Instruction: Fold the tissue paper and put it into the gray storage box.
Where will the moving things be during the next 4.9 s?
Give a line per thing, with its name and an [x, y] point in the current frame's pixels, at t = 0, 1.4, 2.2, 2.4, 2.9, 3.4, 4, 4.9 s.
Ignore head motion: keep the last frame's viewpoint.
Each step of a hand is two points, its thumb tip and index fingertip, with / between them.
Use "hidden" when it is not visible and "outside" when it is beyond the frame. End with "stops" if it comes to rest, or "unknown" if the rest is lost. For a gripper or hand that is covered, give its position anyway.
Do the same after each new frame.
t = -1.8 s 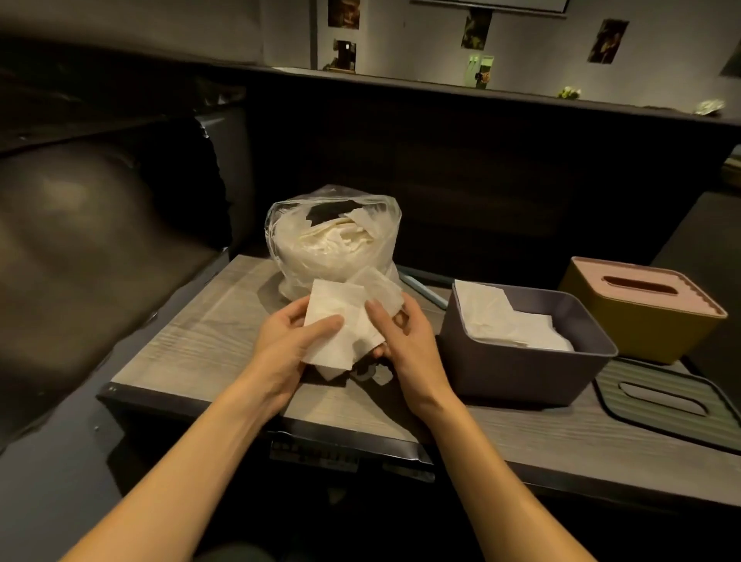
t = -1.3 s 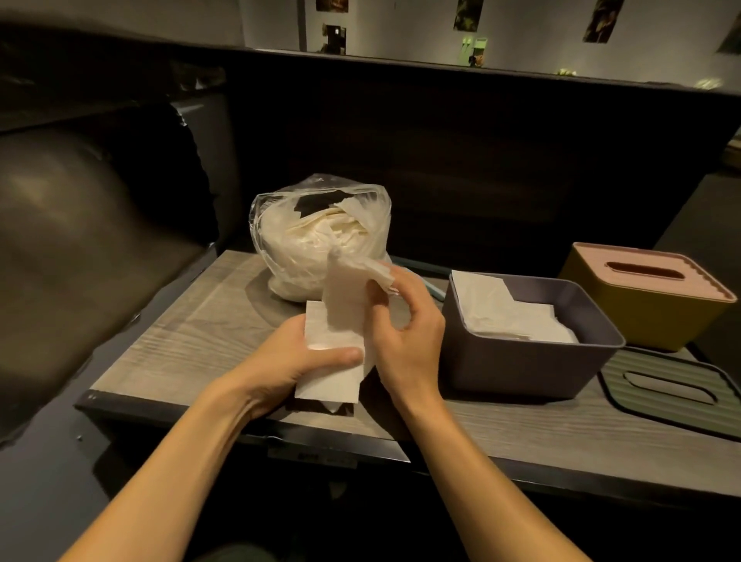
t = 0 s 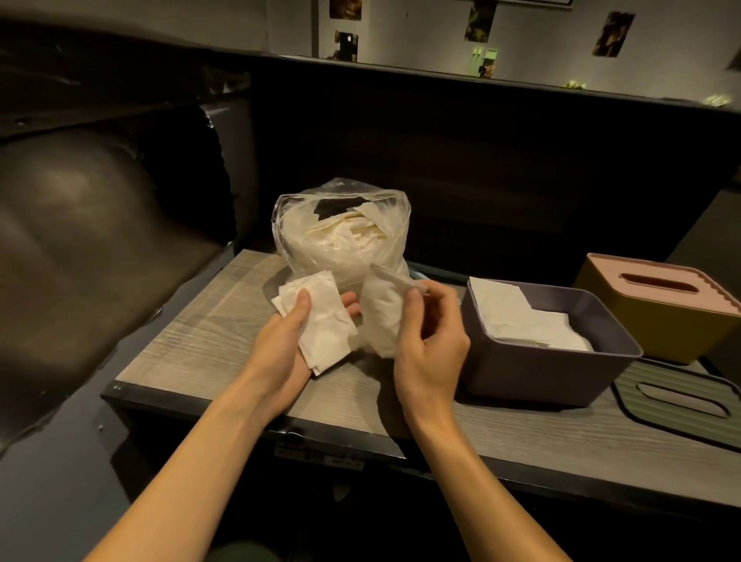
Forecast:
stack of white tissues: [317, 321] [332, 326] [331, 338] [328, 332] [325, 327] [334, 323] [357, 327] [358, 326]
small bunch of white tissues: hidden [315, 226] [356, 267] [334, 311] hidden hidden hidden hidden
left hand: [312, 291]/[338, 289] [332, 306]/[340, 297] [330, 302]/[339, 291] [335, 309]/[348, 297] [312, 296]/[338, 293] [318, 293]/[341, 288] [337, 340]/[318, 274] [348, 339]/[328, 277]
right hand: [412, 291]/[407, 286] [330, 222]/[327, 229] [364, 250]/[361, 240] [339, 289]/[340, 282] [333, 322]/[344, 283] [349, 343]/[360, 302] [378, 343]/[383, 288] [372, 334]/[370, 316]

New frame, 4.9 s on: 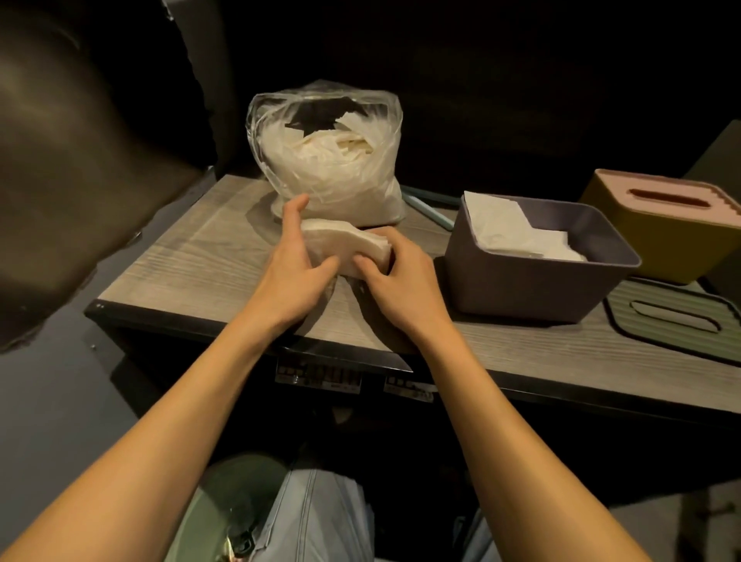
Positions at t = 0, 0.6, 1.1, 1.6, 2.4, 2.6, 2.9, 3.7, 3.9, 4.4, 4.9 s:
stack of white tissues: [345, 247] [343, 243] [498, 173] [580, 203] [560, 242] [554, 245] [551, 253] [561, 245] stops
left hand: [335, 259]/[311, 193] [341, 256]/[327, 215] [486, 178]/[485, 151] [577, 168]/[558, 131] [569, 208]/[573, 194] [563, 224]/[568, 214] [563, 243]/[566, 225] [351, 111]/[356, 100] [312, 134]/[330, 100] [336, 187]/[341, 122] [312, 194]/[301, 102]
right hand: [359, 254]/[358, 236] [381, 233]/[376, 220] [544, 167]/[548, 149] [628, 211]/[652, 162] [618, 252]/[592, 223] [610, 271]/[581, 262] [608, 275]/[579, 272] [395, 121]/[364, 101] [340, 130]/[318, 91] [367, 135]/[360, 139] [327, 173]/[294, 135]

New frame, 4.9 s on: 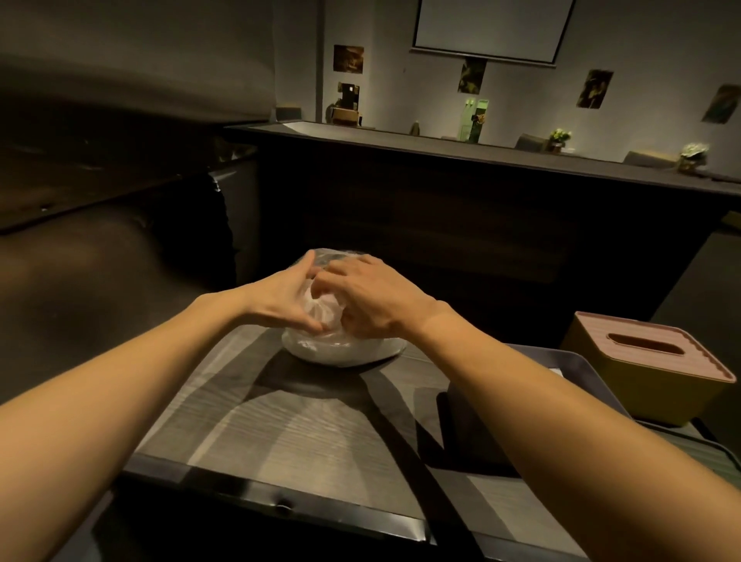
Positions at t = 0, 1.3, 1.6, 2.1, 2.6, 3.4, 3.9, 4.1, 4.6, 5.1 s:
stack of white tissues: hidden [337, 271] [347, 331] [344, 379] [345, 387] [355, 393] [335, 395] stops
left hand: [322, 332]/[318, 252] [350, 285]/[347, 283] [354, 340]/[362, 331] [339, 371]/[355, 371] [345, 374]/[367, 377] [327, 361]/[361, 365] [335, 370]/[358, 364] [334, 375]/[353, 365] [336, 377]/[354, 370] [336, 376]/[356, 373]
right hand: [337, 316]/[311, 285] [344, 240]/[337, 233] [370, 292]/[362, 273] [375, 374]/[370, 374] [365, 372]/[363, 374] [398, 364]/[389, 359] [353, 375]/[355, 354] [352, 349]/[355, 330] [318, 299]/[319, 284] [326, 287]/[333, 301]

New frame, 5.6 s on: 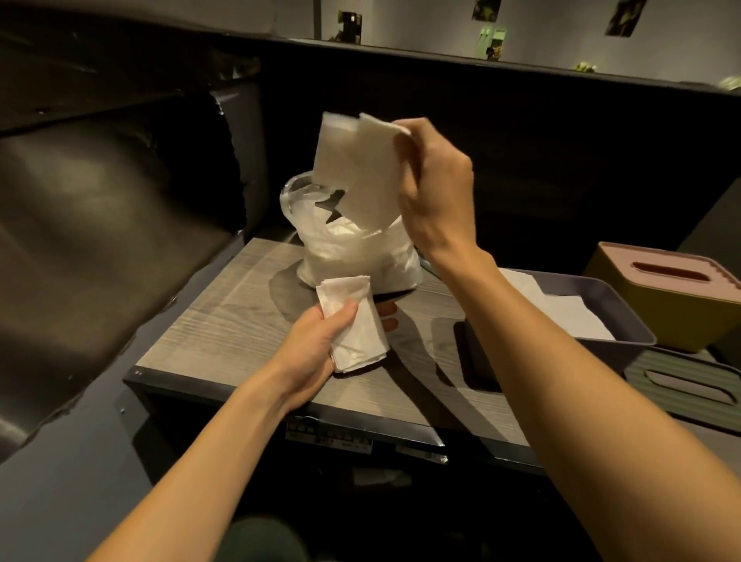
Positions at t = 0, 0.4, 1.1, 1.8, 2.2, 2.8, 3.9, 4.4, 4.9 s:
stack of white tissues: [353, 323] [349, 350] [366, 335] [361, 321] [353, 312] [345, 303] [345, 318] [355, 314] [356, 316]
small bunch of white tissues: [360, 168] [351, 300] [357, 306] [355, 288] [350, 278] [404, 239] [397, 278] hidden hidden
left hand: [355, 306]/[372, 302] [352, 316]/[364, 306] [378, 330]/[373, 298] [358, 292]/[373, 299] [346, 282]/[360, 278] [330, 276]/[347, 273] [351, 298]/[360, 287] [361, 311]/[360, 293] [315, 271]/[366, 277]
right hand: [400, 146]/[395, 130] [387, 267]/[379, 290] [407, 275]/[400, 269] [400, 257]/[397, 246] [397, 249]/[394, 240] [454, 212]/[453, 202] [429, 240]/[435, 234] [383, 300]/[384, 296] [371, 283]/[365, 280]

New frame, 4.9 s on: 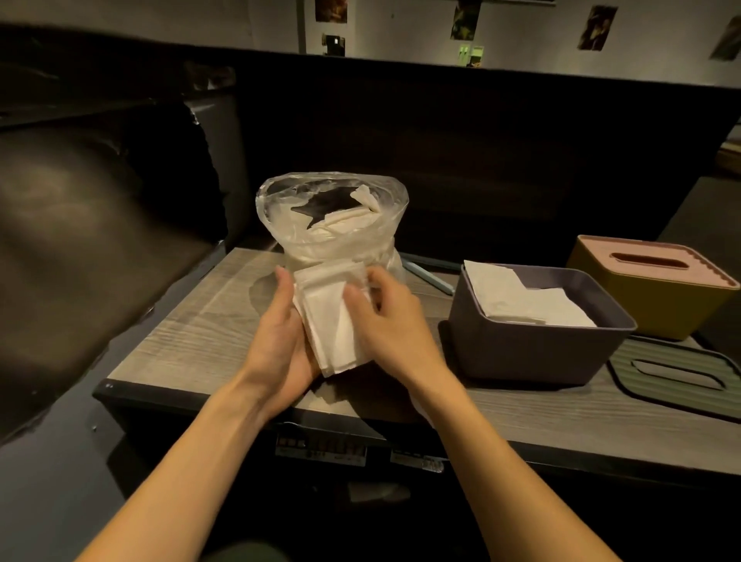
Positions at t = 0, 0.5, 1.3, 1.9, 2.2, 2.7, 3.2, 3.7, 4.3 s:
stack of white tissues: [336, 316] [336, 307] [354, 324] [356, 325] [357, 326] [361, 325] [362, 325] [357, 321] [538, 251]
left hand: [291, 271]/[346, 278] [314, 279]/[336, 279] [335, 327]/[316, 270] [335, 289]/[342, 287] [332, 289]/[334, 295] [351, 328]/[344, 275] [351, 329]/[328, 271] [341, 328]/[320, 271] [510, 244]/[495, 183]
right hand: [349, 281]/[343, 279] [358, 320]/[359, 301] [386, 329]/[398, 273] [355, 342]/[380, 279] [352, 345]/[374, 291] [374, 335]/[387, 281] [391, 328]/[393, 290] [386, 317]/[385, 296] [581, 253]/[584, 233]

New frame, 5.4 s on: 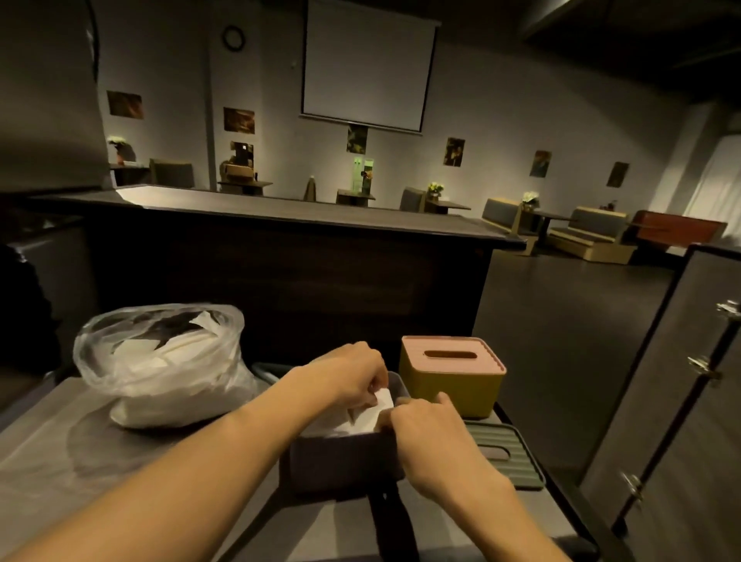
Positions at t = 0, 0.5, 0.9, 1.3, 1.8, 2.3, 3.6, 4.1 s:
loose bunch of white tissues: hidden hidden hidden hidden hidden [171, 343] [172, 331] [169, 416]
left hand: [376, 397]/[384, 383] [380, 393]/[382, 389] [373, 411]/[373, 413] [385, 392]/[380, 385] [309, 356]/[308, 353] [151, 351]/[176, 331] [160, 341]/[175, 311] [142, 400]/[169, 386]
right hand: [396, 437]/[376, 421] [400, 404]/[374, 396] [390, 437]/[370, 416] [400, 389]/[377, 394] [329, 361]/[307, 352] [190, 327]/[168, 318] [184, 317]/[186, 307] [174, 430]/[189, 391]

